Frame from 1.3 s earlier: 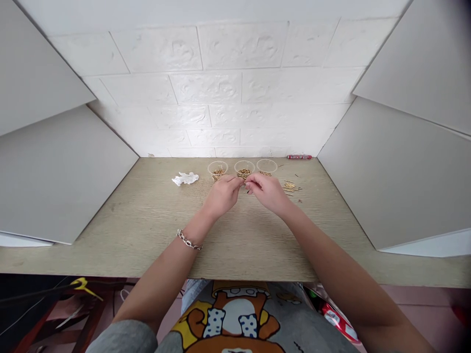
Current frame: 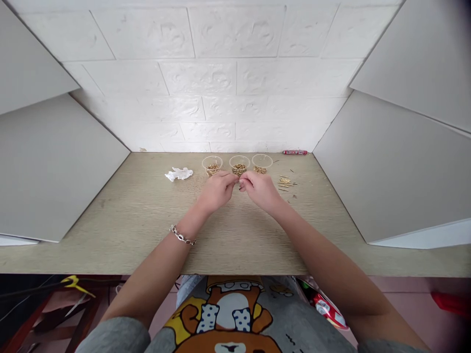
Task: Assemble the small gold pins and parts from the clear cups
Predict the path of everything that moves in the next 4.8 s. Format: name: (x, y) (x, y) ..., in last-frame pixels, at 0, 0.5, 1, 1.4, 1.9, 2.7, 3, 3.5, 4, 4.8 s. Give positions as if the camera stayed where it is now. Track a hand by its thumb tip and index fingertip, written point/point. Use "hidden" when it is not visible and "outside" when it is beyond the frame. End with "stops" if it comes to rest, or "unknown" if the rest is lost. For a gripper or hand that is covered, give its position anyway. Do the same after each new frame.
left hand: (234, 181)/(239, 185) (235, 181)/(239, 186) (234, 182)/(239, 186) (234, 180)/(238, 184) (234, 179)/(238, 183) (217, 166)/(221, 169) (221, 168)/(224, 172) (223, 167)/(225, 169) (235, 174)/(236, 178) (232, 174)/(238, 178)
right hand: (242, 181)/(240, 186) (243, 181)/(240, 186) (243, 182)/(241, 187) (242, 180)/(238, 184) (241, 180)/(237, 182) (217, 220)/(212, 207) (225, 209)/(223, 211) (228, 193)/(224, 196) (238, 182)/(235, 183) (243, 175)/(241, 177)

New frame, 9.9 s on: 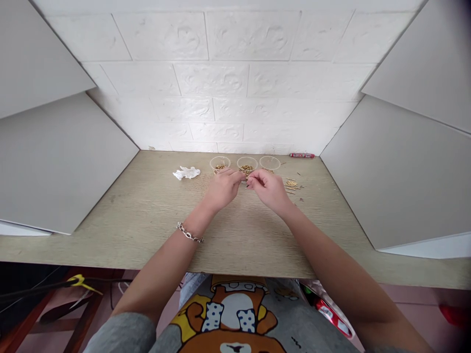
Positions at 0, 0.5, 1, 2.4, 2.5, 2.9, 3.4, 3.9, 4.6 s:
left hand: (241, 177)/(246, 181) (237, 179)/(244, 183) (242, 178)/(247, 182) (240, 181)/(246, 186) (239, 181)/(245, 185) (241, 180)/(246, 181) (244, 180)/(249, 170) (244, 178)/(246, 184) (243, 176)/(245, 183)

